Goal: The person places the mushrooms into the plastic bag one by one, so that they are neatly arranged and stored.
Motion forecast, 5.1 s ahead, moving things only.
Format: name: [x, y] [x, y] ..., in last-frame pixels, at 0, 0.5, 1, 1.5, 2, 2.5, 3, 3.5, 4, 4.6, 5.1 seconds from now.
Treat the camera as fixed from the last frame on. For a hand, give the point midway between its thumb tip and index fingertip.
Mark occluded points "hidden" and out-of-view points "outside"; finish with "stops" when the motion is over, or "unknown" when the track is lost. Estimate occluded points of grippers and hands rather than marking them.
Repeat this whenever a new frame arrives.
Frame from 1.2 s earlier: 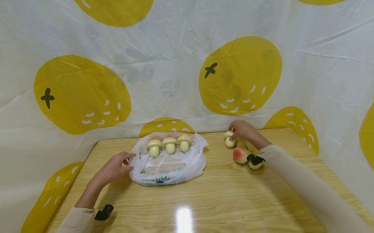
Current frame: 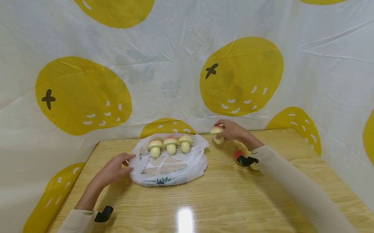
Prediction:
cream toy mushroom with pink cap: [217, 135] [202, 133] [196, 139] [198, 141] [198, 141] stops
right hand: [219, 133] [203, 132] [198, 138] [200, 139] [201, 140] [202, 141] [201, 142] [203, 141] [208, 141] [220, 138] [229, 136]

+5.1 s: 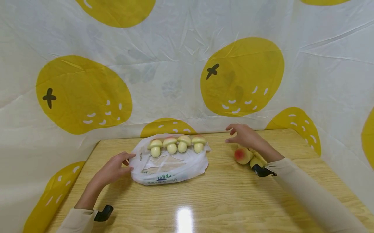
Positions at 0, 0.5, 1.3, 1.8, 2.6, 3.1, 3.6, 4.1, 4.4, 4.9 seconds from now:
cream toy mushroom with pink cap: [249, 145] [249, 145] [249, 145] [249, 140] [249, 139] [248, 139] [248, 139] [248, 139] [246, 137] [240, 134]
right hand: [230, 137] [240, 135] [252, 140] [254, 138] [254, 134] [251, 135] [251, 137] [250, 138] [247, 135] [241, 131]

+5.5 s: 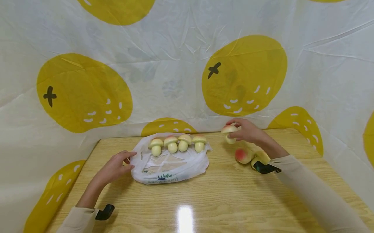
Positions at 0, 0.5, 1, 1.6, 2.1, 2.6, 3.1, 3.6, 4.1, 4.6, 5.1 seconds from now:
cream toy mushroom with pink cap: [230, 133] [219, 134] [209, 134] [197, 138] [187, 142] [175, 146] [167, 152] [158, 160] [157, 163] stops
right hand: [230, 131] [220, 132] [211, 132] [198, 136] [188, 141] [177, 145] [167, 151] [160, 159] [159, 162] stops

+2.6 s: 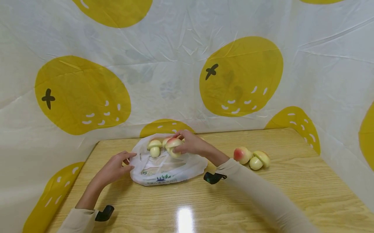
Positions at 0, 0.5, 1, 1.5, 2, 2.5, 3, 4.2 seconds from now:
cream toy mushroom with pink cap: [174, 147] [166, 153] [157, 161] [156, 164] [153, 163] stops
right hand: [176, 146] [166, 152] [159, 160] [158, 163] [156, 161] [156, 161] [162, 159] [196, 154]

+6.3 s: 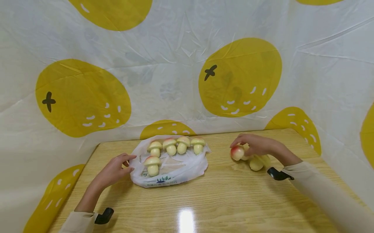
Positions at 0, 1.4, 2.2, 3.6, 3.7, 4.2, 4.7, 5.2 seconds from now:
cream toy mushroom with red-tipped cap: [239, 153] [236, 151] [222, 144] [190, 147] [188, 148] [177, 156] [171, 163] [172, 163]
right hand: [243, 152] [237, 150] [223, 143] [191, 145] [189, 146] [178, 154] [172, 160] [172, 159]

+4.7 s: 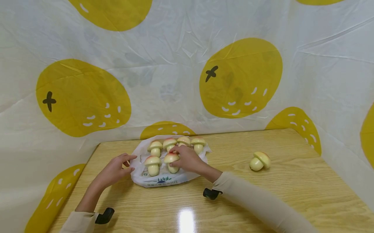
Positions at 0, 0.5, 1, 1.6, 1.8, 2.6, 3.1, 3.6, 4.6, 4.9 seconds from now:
right hand: [173, 159] [172, 159] [171, 159] [173, 159] [175, 157] [200, 152] [216, 150] [232, 149] [260, 154] [260, 156]

